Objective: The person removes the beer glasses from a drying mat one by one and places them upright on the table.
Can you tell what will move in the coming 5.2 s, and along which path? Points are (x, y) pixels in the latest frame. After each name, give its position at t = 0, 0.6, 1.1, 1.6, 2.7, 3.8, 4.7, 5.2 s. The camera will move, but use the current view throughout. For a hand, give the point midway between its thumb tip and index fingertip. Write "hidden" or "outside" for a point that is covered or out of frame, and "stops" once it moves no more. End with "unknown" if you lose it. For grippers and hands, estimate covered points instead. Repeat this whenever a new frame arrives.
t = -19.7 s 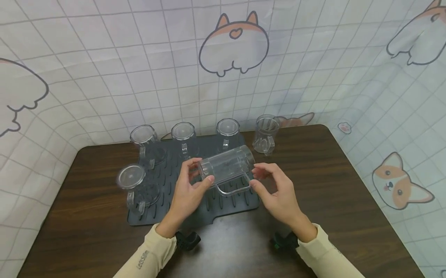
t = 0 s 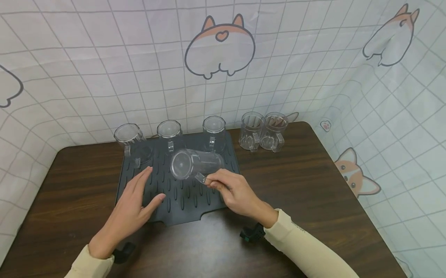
clear beer mug: (197, 164) (201, 162) (204, 166) (205, 169) (204, 172) (203, 170) (206, 164) (208, 163)
left hand: (161, 179) (168, 173) (177, 172) (184, 174) (189, 177) (187, 174) (190, 171) (191, 170)
right hand: (208, 183) (209, 183) (210, 187) (209, 192) (210, 196) (233, 171) (227, 174) (228, 173)

